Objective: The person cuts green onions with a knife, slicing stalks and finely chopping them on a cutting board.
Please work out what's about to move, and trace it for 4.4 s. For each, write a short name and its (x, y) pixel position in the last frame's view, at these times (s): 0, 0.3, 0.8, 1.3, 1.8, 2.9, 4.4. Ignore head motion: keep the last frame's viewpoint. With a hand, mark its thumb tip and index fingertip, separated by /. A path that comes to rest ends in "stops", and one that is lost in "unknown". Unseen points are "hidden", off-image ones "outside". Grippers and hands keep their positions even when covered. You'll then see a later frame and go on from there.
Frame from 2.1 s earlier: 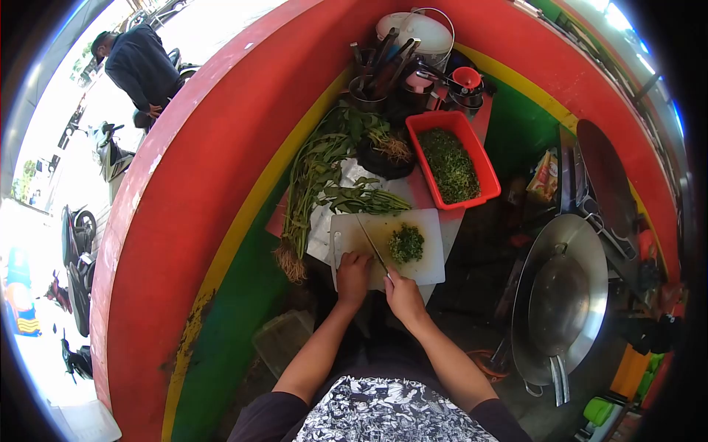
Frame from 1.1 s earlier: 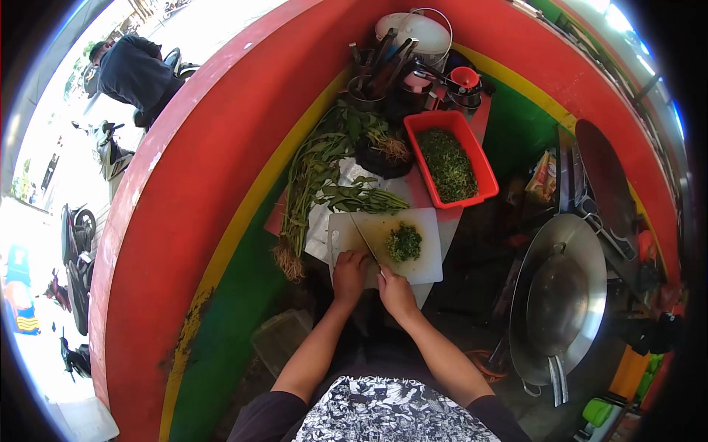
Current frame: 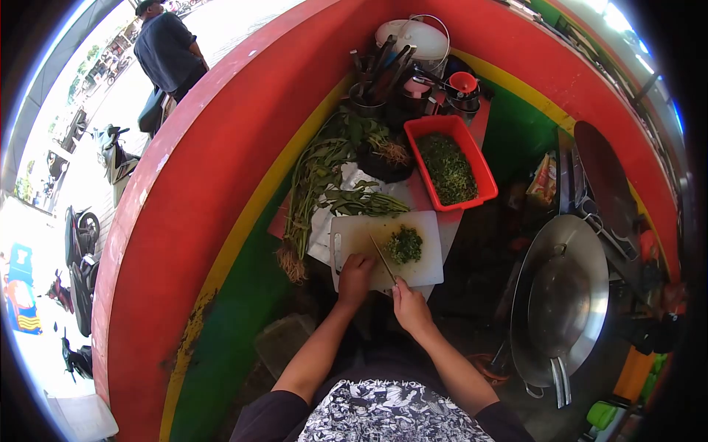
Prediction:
kitchen knife: (384, 261) (381, 268) (378, 265) (376, 263) (374, 261) (372, 264) (367, 263)
right hand: (395, 287)/(398, 275) (393, 296)/(396, 283) (390, 295)/(394, 284) (387, 294)/(391, 282) (385, 291)/(388, 280) (384, 292)/(388, 281) (381, 287)/(382, 276)

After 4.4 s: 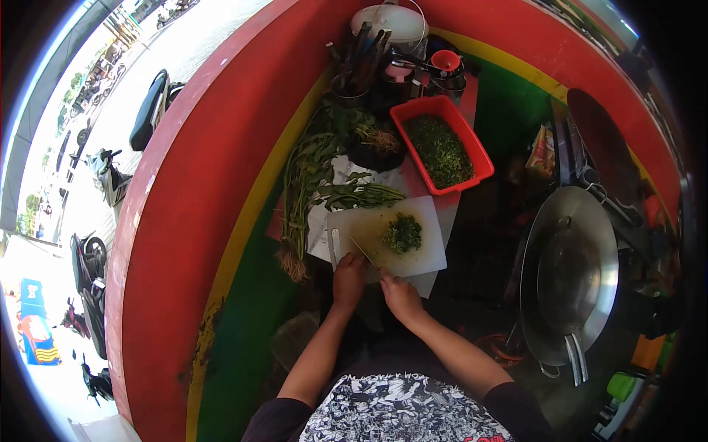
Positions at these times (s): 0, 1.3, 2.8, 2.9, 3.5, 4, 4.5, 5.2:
kitchen knife: (366, 256) (372, 255) (372, 260) (374, 265) (370, 261) (369, 262) (366, 258) (406, 261)
left hand: (363, 261)/(364, 256) (364, 256)/(365, 248) (365, 261)/(366, 253) (366, 262)/(366, 254) (367, 263)/(366, 256) (364, 260)/(363, 254) (365, 261)/(363, 254) (378, 249)/(377, 240)
right hand: (383, 279)/(383, 267) (386, 281)/(387, 271) (384, 279)/(383, 274) (387, 286)/(386, 280) (383, 282)/(385, 281) (380, 275)/(380, 271) (378, 274)/(376, 266) (415, 287)/(417, 280)

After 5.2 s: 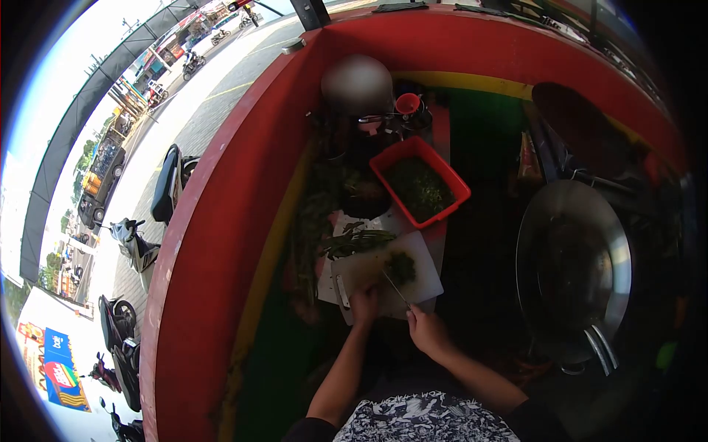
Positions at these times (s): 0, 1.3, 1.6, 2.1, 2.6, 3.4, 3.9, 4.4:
kitchen knife: (397, 291) (406, 306) (407, 307) (390, 300) (385, 291) (373, 268) (368, 272) (354, 280)
green onion stalk: hidden hidden hidden (377, 212) (333, 261) (369, 276) (364, 278) (353, 286)
left hand: (375, 285)/(374, 278) (385, 245)/(392, 240) (389, 229)/(392, 228) (376, 210)/(376, 206) (331, 258)/(332, 254) (365, 275)/(370, 267) (359, 276)/(364, 269) (350, 286)/(353, 278)
right hand: (408, 312)/(411, 307) (421, 325)/(431, 312) (419, 329)/(429, 317) (400, 319)/(408, 312) (398, 313)/(401, 315) (397, 303)/(398, 301) (395, 306)/(397, 304) (380, 315)/(383, 313)

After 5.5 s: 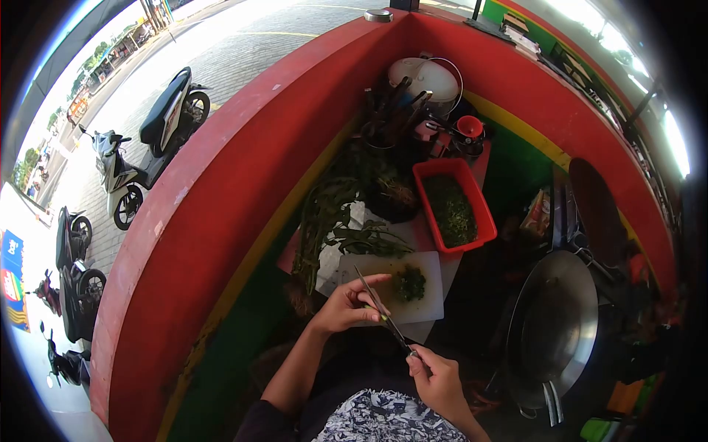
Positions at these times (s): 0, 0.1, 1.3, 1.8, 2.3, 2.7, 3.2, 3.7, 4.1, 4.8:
kitchen knife: (382, 308) (382, 306) (383, 309) (382, 310) (377, 309) (377, 311) (393, 320) (402, 313) (398, 308) (395, 304)
green onion stalk: (383, 315) (383, 315) (390, 323) (397, 330) (396, 330) (393, 326) (362, 290) (387, 288) stops
left hand: (380, 316)/(386, 273) (382, 317)/(386, 269) (377, 317)/(387, 291) (388, 327)/(395, 278) (388, 328)/(393, 278) (389, 329)/(393, 285) (355, 292)/(354, 284) (376, 292)/(380, 284) stops
right hand: (409, 357)/(411, 346) (407, 356)/(410, 345) (408, 356)/(411, 344) (406, 356)/(409, 344) (402, 351)/(405, 339) (401, 349)/(402, 340) (406, 349)/(410, 347) (405, 334)/(410, 331) (404, 335)/(406, 323) (399, 330)/(403, 318)

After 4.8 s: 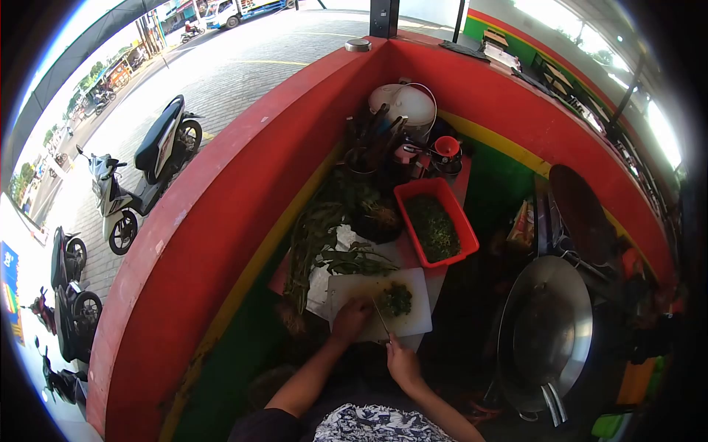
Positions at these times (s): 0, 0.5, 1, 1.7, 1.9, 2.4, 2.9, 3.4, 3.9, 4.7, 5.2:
kitchen knife: (383, 318) (380, 318) (377, 313) (371, 306) (373, 314) (369, 312) (367, 308) (363, 304) (362, 305) stops
green onion stalk: (374, 306) (370, 305) (369, 304) (367, 305) (366, 306) (364, 307) (363, 307) (362, 308) (361, 310) stops
left hand: (366, 312)/(370, 305) (365, 313)/(368, 304) (364, 310)/(366, 305) (362, 309)/(364, 304) (361, 310)/(363, 304) (361, 309)/(363, 303) (359, 312)/(362, 304) (357, 311)/(361, 304) (356, 315)/(358, 306) stops
right hand: (388, 343)/(391, 331) (384, 340)/(387, 329) (383, 337)/(385, 326) (379, 327)/(381, 317) (378, 335)/(381, 324) (375, 331)/(378, 321) (374, 328)/(376, 318) (372, 326)/(374, 317) (372, 327)/(373, 317) (371, 330)/(372, 321) (368, 329)/(369, 322)

